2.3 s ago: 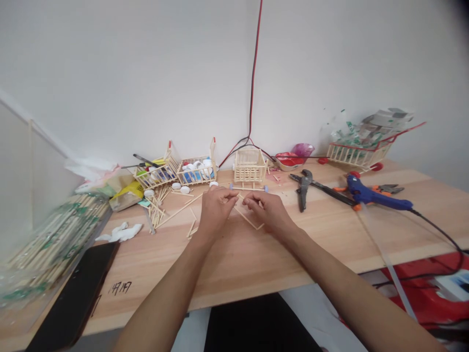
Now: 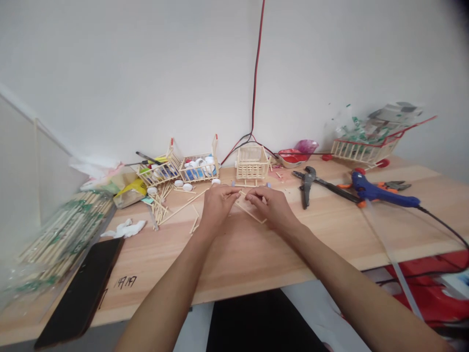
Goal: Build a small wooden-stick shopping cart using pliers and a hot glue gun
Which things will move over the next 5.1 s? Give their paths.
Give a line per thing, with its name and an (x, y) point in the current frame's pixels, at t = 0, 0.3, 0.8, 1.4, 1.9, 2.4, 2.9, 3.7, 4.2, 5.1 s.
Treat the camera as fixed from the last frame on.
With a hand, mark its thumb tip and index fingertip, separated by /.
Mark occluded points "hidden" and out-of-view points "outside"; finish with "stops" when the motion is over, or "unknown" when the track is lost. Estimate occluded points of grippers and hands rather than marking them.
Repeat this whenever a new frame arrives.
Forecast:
left hand: (239, 193)/(244, 191) (239, 194)/(244, 192) (239, 195)/(245, 193) (239, 195)/(243, 190) (238, 195)/(240, 185) (240, 194)/(243, 191) (239, 196)/(243, 192) (238, 202)/(237, 196) (233, 201)/(236, 200) (233, 198)/(241, 191)

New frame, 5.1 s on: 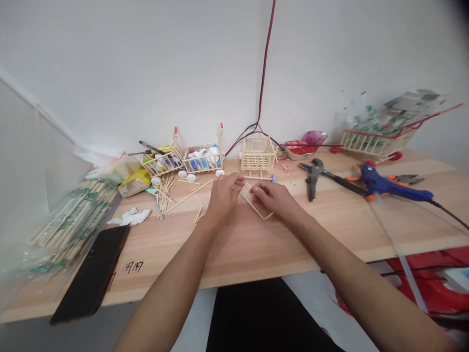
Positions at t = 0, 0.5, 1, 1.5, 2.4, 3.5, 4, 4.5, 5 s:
left hand: (238, 189)/(246, 182) (233, 185)/(237, 185) (234, 185)/(234, 188) (235, 186)/(235, 187) (238, 184)/(236, 190) (232, 191)/(237, 190) (232, 192)/(238, 192) (237, 193)/(238, 195) (239, 194)/(239, 197)

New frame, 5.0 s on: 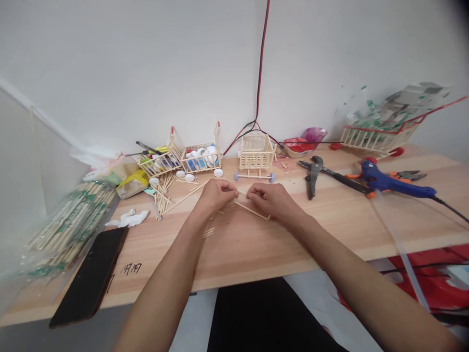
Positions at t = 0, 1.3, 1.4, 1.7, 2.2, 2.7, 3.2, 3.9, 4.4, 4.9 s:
rectangular wooden stick frame: (252, 205) (253, 205) (253, 205) (252, 204) (246, 194) (243, 187) (245, 185) (250, 181) (252, 181) (254, 177)
left hand: (238, 194)/(238, 196) (238, 195)/(238, 193) (238, 195)/(237, 193) (238, 194)/(236, 192) (232, 188)/(231, 187) (233, 183)/(226, 182) (235, 183)/(228, 182) (232, 179)/(231, 177) (225, 186)/(223, 184) (205, 173)/(209, 171)
right hand: (251, 195)/(250, 201) (251, 191)/(252, 203) (251, 189)/(255, 205) (254, 183)/(254, 203) (259, 178)/(256, 198) (260, 182)/(259, 191) (262, 179)/(260, 189) (266, 174)/(265, 184) (268, 173)/(265, 182) (270, 171)/(266, 181)

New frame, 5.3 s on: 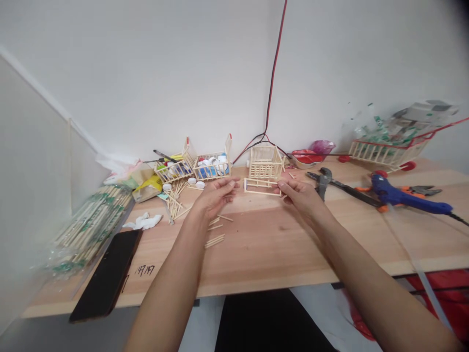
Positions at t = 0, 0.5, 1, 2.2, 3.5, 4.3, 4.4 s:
rectangular wooden stick frame: (263, 187) (261, 188) (266, 183) (266, 184) (258, 196) (256, 198) (256, 199)
left hand: (239, 183)/(240, 179) (244, 186)/(242, 187) (208, 166)/(204, 177) (229, 182)/(227, 185) (259, 195)/(263, 189) (258, 195)/(260, 196) (259, 197)/(260, 197)
right hand: (277, 182)/(274, 191) (275, 183)/(273, 192) (279, 180)/(277, 189) (282, 179)/(277, 188) (268, 191)/(267, 200) (264, 195)/(258, 197) (263, 197)/(257, 196)

